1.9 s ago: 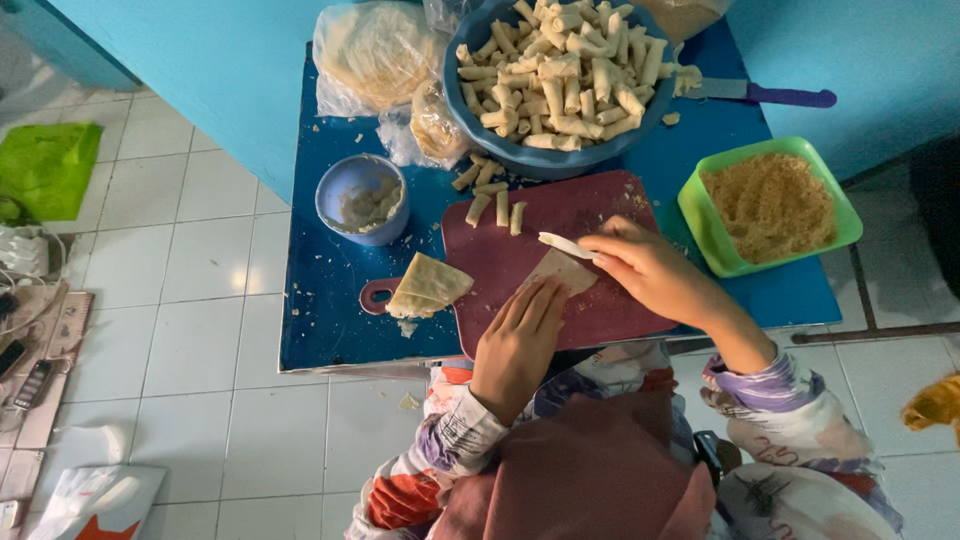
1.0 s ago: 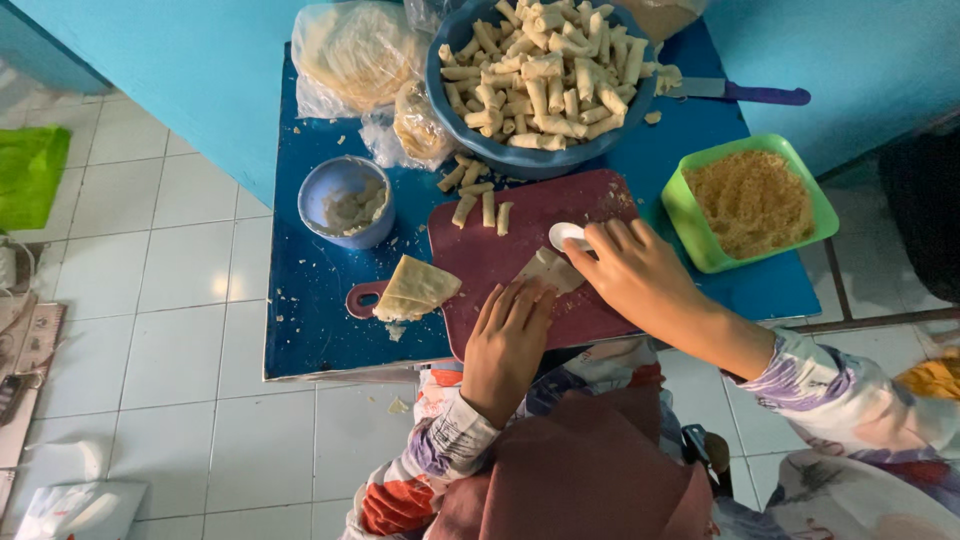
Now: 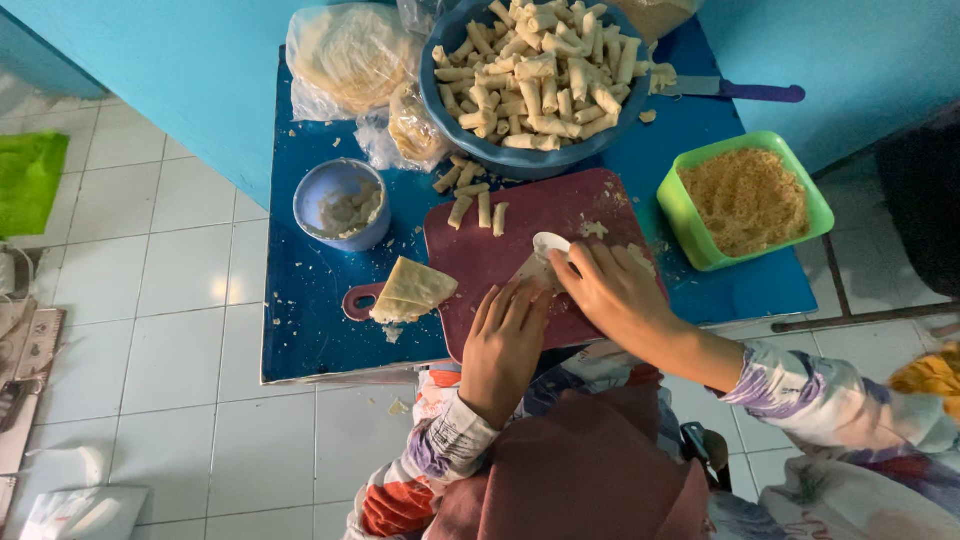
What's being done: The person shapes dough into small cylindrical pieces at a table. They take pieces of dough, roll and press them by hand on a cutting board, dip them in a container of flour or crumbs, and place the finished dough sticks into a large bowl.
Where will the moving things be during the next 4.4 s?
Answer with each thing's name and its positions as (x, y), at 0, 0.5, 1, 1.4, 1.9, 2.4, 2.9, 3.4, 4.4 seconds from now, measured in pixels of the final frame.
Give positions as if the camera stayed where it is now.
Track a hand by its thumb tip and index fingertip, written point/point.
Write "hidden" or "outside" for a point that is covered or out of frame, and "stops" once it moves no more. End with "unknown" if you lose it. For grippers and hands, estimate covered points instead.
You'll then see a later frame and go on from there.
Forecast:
white plastic spoon: (557, 249) (580, 233) stops
left hand: (538, 321)/(544, 289) (535, 317)/(537, 287) (521, 293)/(501, 289) (526, 289)/(508, 285) (523, 287)/(509, 277) (537, 298)/(508, 267) (535, 301)/(525, 286) (535, 304)/(535, 288) (536, 304)/(539, 284)
right hand: (583, 280)/(558, 251) (597, 269)/(588, 257) (731, 224)/(733, 214) (735, 214)/(733, 209) (580, 254)/(584, 251) (551, 290)/(547, 276) (569, 286)/(580, 274) (573, 284)/(565, 271) (580, 287)/(572, 253)

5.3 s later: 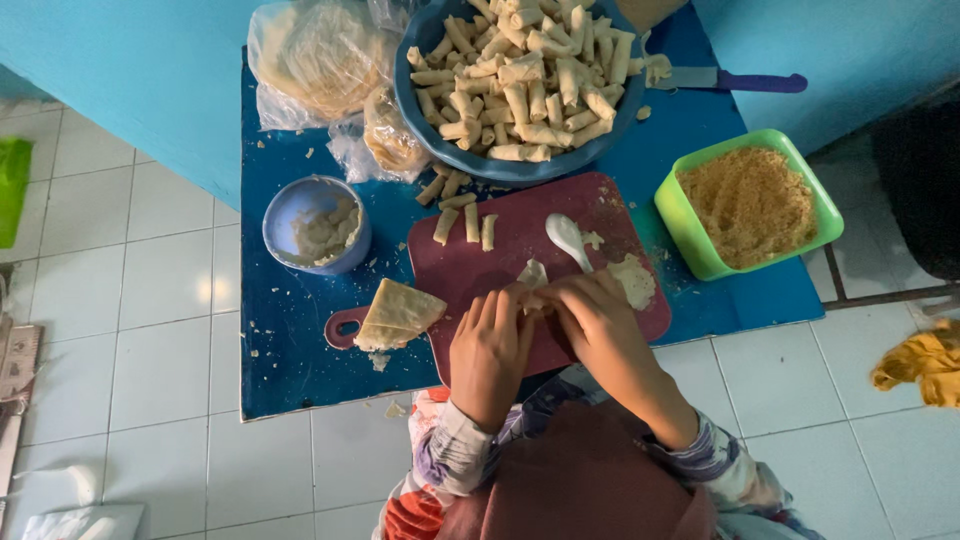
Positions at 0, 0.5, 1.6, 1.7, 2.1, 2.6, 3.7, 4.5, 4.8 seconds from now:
thin dough wrapper: (533, 287) (531, 284) (532, 274) (531, 274) (530, 277) (525, 269) hidden (497, 192) (497, 192)
left hand: (530, 314)/(519, 299) (521, 304)/(517, 298) (529, 294)/(523, 283) (525, 290)/(522, 283) (512, 294)/(518, 250) (510, 298)/(515, 267) (431, 325)/(422, 297) (403, 314)/(409, 300) (417, 308)/(406, 298)
right hand: (558, 308)/(543, 291) (541, 321)/(535, 298) (547, 303)/(543, 282) (551, 299)/(546, 277) (544, 291)/(540, 271) (548, 280)/(537, 259) (487, 265)/(451, 234) (469, 315)/(436, 300) (463, 310)/(428, 288)

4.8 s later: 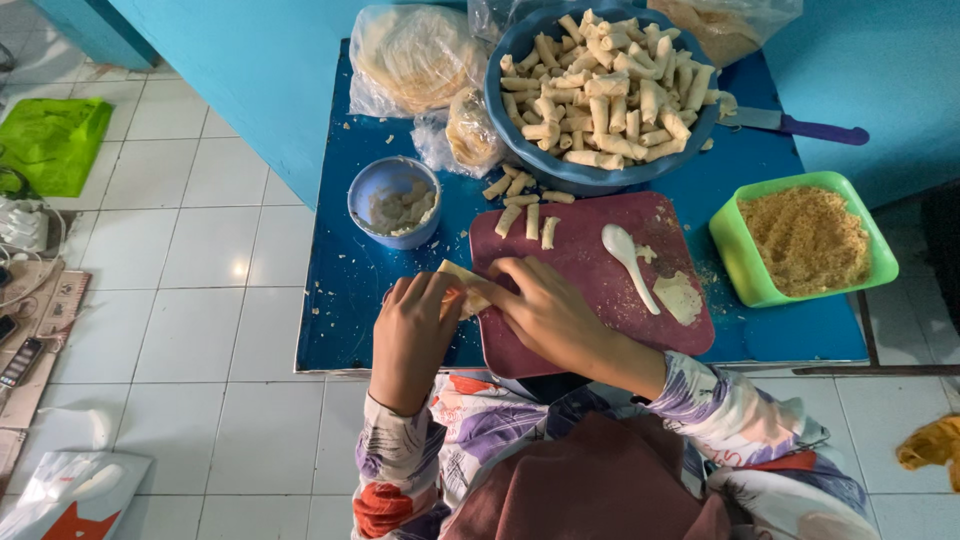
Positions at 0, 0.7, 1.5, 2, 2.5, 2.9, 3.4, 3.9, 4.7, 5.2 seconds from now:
thin dough wrapper: (462, 289) (401, 248) (600, 290) (607, 302) (615, 303) (614, 323) (611, 309) stops
left hand: (460, 299)/(452, 287) (392, 259)/(387, 253) (567, 327)/(565, 297) (582, 341)/(577, 313) (576, 342)/(574, 324) (567, 338)/(563, 326) (566, 344)/(563, 331) (562, 341)/(558, 333) (560, 336)/(556, 323) (578, 348)/(573, 327)
right hand: (502, 307)/(474, 280) (490, 310)/(469, 283) (604, 307)/(612, 281) (626, 305)/(618, 286) (601, 332)/(621, 292) (588, 339)/(621, 310) (593, 335)/(616, 302) (585, 339)/(605, 306) stops

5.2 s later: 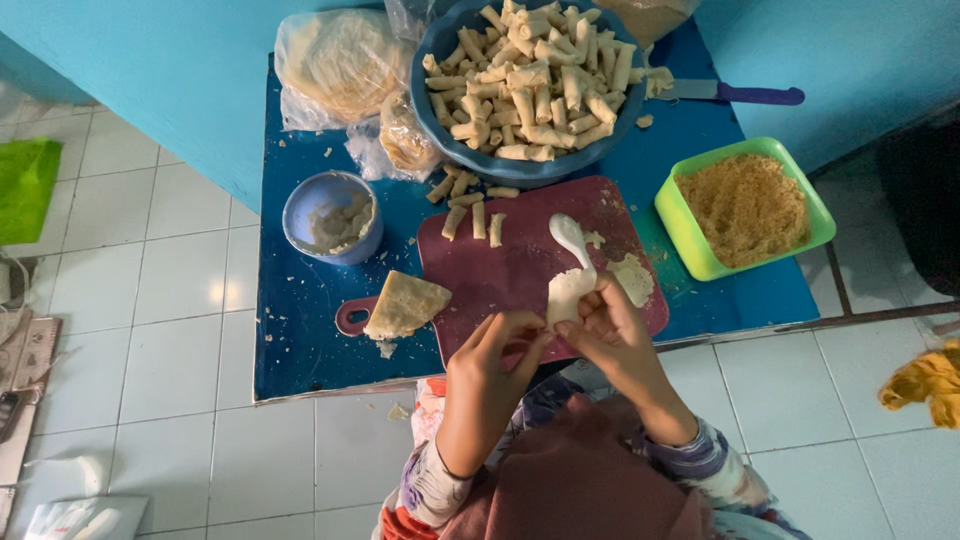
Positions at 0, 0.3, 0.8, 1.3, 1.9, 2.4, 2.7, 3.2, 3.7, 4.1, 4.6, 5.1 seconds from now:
thin dough wrapper: (567, 297) (554, 301) (561, 311) (561, 305) (557, 315) (563, 318) (557, 334) (556, 326) (557, 331) (553, 329) (551, 332) (547, 317)
left hand: (544, 340)/(536, 320) (532, 338)/(529, 328) (519, 329)/(514, 319) (539, 341)/(529, 323) (515, 326)/(512, 317) (540, 338)/(533, 317) (527, 336)/(522, 327) (528, 329)/(528, 315) (528, 335)/(525, 322) (527, 325)/(521, 315) (524, 329)/(519, 320) (529, 319)/(526, 307)
right hand: (561, 327)/(566, 290) (551, 337)/(561, 305) (556, 342)/(557, 297) (557, 344)/(554, 299) (561, 335)/(556, 306) (565, 327)/(564, 297) (556, 346)/(560, 337) (556, 332)/(550, 318) (559, 332)/(548, 319) (558, 333)/(549, 322) (557, 334)/(548, 329) (559, 314)/(551, 305)

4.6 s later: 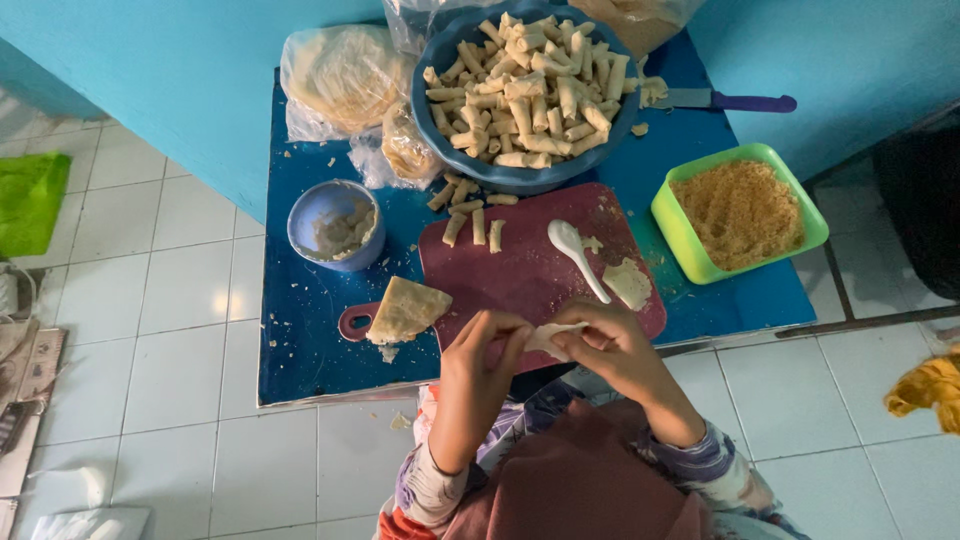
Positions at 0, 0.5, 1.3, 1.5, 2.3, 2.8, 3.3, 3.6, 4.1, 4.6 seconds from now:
white plastic spoon: (576, 255) (576, 255) (577, 246) (577, 248) (538, 281) (546, 271) (545, 266) (594, 210) (609, 237) (589, 251)
thin dough wrapper: (552, 337) (548, 322) (534, 298) stops
left hand: (525, 334)/(519, 325) (530, 324)/(526, 313) (511, 341)/(522, 311) (518, 349)/(526, 311) (544, 353)/(538, 304) stops
right hand: (558, 340)/(549, 334) (560, 319)/(552, 311) (588, 269)/(591, 243) (589, 269)/(594, 239) (570, 303)/(532, 284) (586, 290)/(549, 274) (577, 283)/(544, 262) (632, 241)/(599, 209) (631, 254)/(621, 239) (612, 251)/(591, 250)

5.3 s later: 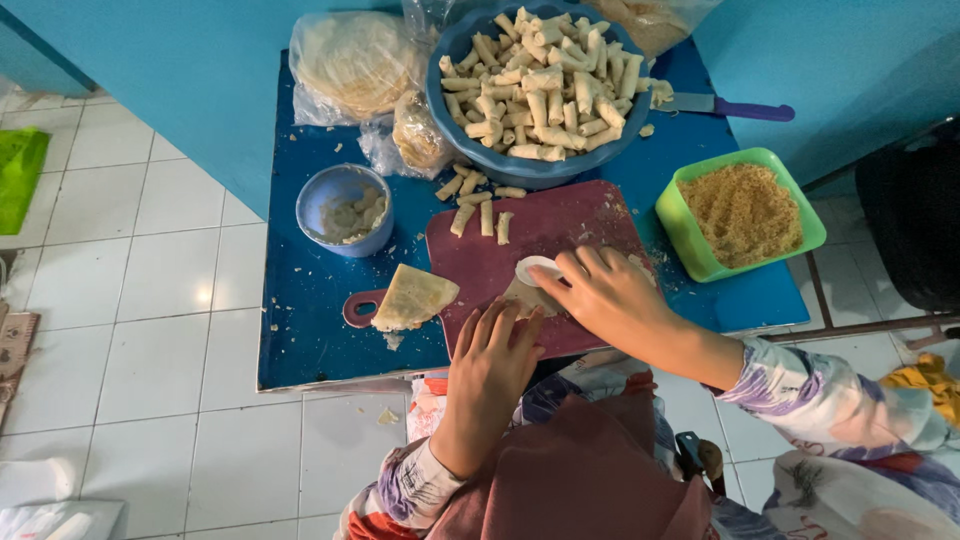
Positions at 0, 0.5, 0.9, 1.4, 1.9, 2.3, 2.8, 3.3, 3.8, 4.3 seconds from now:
white plastic spoon: (545, 272) (585, 227) (591, 245) (598, 249) stops
left hand: (535, 349)/(538, 308) (535, 350)/(535, 309) (540, 353)/(544, 309) (542, 350)/(533, 306) (506, 319)/(486, 304) (509, 317)/(497, 314) (520, 312)/(500, 303) (528, 315)/(501, 294) (522, 316)/(507, 297) (531, 324)/(526, 306)
right hand: (571, 288)/(538, 263) (609, 258)/(596, 242) (612, 292)/(606, 275) (703, 231)/(713, 227) (706, 230)/(703, 223) (709, 213)/(710, 209) (530, 309)/(527, 297) (534, 319)/(522, 298) (528, 311)/(527, 298) (556, 305)/(560, 292)

